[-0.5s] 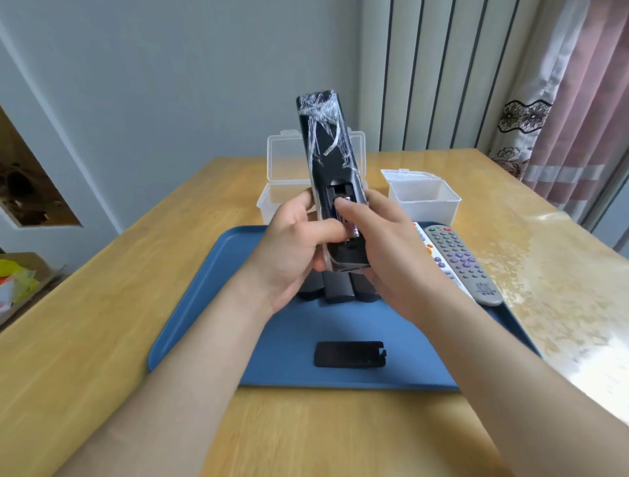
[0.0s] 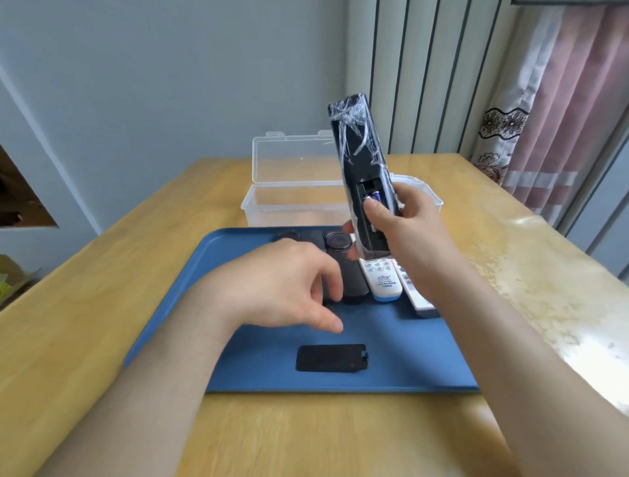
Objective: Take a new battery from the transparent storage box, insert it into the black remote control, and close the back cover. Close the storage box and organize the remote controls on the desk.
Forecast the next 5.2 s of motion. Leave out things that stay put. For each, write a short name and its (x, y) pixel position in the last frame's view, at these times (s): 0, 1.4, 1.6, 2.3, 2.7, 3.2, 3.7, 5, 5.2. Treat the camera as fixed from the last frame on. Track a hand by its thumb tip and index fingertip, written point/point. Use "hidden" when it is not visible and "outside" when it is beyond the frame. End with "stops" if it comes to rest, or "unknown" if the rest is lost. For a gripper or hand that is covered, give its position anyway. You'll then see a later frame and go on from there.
black remote in plastic wrap: (364, 175) (316, 197) (318, 192) (329, 181) (225, 251) (244, 285) (254, 293) (254, 306) (254, 306)
black battery cover: (332, 357) (337, 228) (339, 229) (325, 231) hidden hidden hidden hidden hidden
large clear storage box: (297, 194) (297, 194) (297, 194) (297, 194) (297, 194) (297, 194) (297, 194) (304, 180) (318, 172)
left hand: (346, 326)/(348, 296) (329, 201)/(327, 189) (331, 203)/(328, 189) (324, 188)/(326, 182) (246, 206)/(248, 224) (240, 254)/(246, 245) (256, 256)/(254, 233) (268, 193)/(287, 191) (323, 166)/(338, 162)
right hand: (367, 201)/(361, 201) (356, 179)/(318, 232) (356, 177)/(318, 219) (327, 192)/(316, 195) (276, 262)/(272, 239) (284, 290)/(279, 270) (273, 288)/(276, 271) (331, 187)/(335, 185) (405, 147)/(404, 149)

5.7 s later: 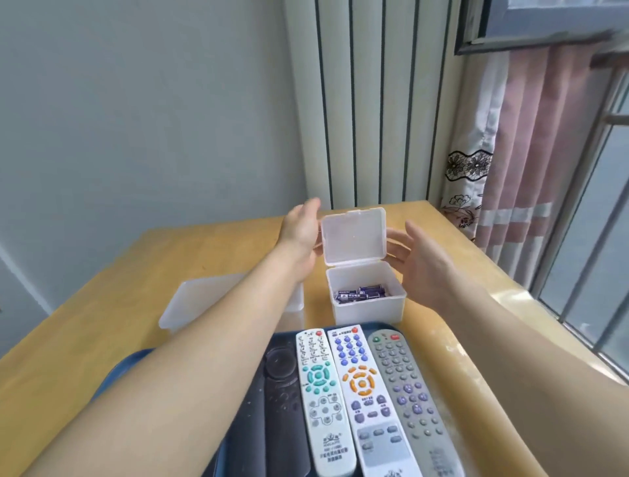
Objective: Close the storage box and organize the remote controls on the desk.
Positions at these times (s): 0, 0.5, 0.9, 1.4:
large clear storage box: (221, 299) (221, 299) (229, 311) (221, 327)
small white lidded box: (364, 285) (369, 295) (339, 297) (333, 318)
left hand: (323, 207)/(329, 211) (355, 283)/(353, 277) (277, 318)/(282, 285) outside/(301, 392)
right hand: (399, 223)/(375, 235) (373, 266)/(379, 261) (344, 281)/(356, 262) outside/(338, 367)

